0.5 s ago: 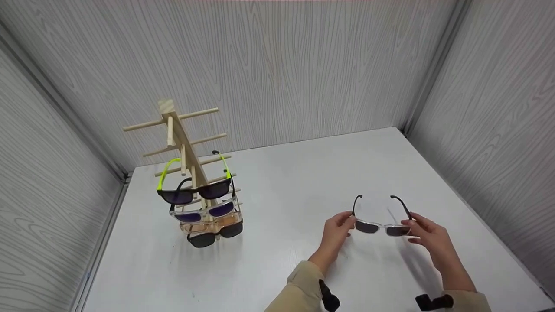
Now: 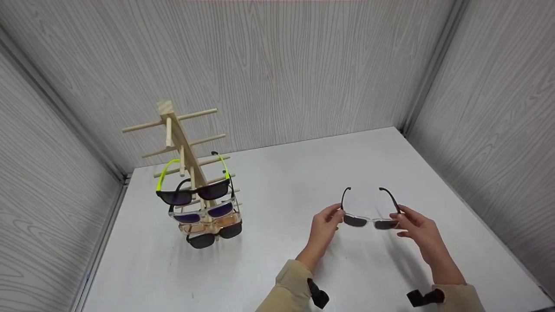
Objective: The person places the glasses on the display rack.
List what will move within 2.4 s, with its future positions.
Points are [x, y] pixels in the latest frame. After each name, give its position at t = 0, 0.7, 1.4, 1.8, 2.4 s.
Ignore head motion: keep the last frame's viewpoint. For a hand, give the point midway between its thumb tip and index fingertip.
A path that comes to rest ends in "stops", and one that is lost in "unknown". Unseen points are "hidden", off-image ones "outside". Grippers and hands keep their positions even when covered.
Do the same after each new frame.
clear-framed sunglasses with black arms: [370, 221] [355, 217] [336, 208] [326, 204] [310, 197]
left hand: [339, 203] [322, 199] [302, 194] [291, 190] [273, 185]
right hand: [393, 206] [377, 200] [358, 192] [347, 187] [333, 177]

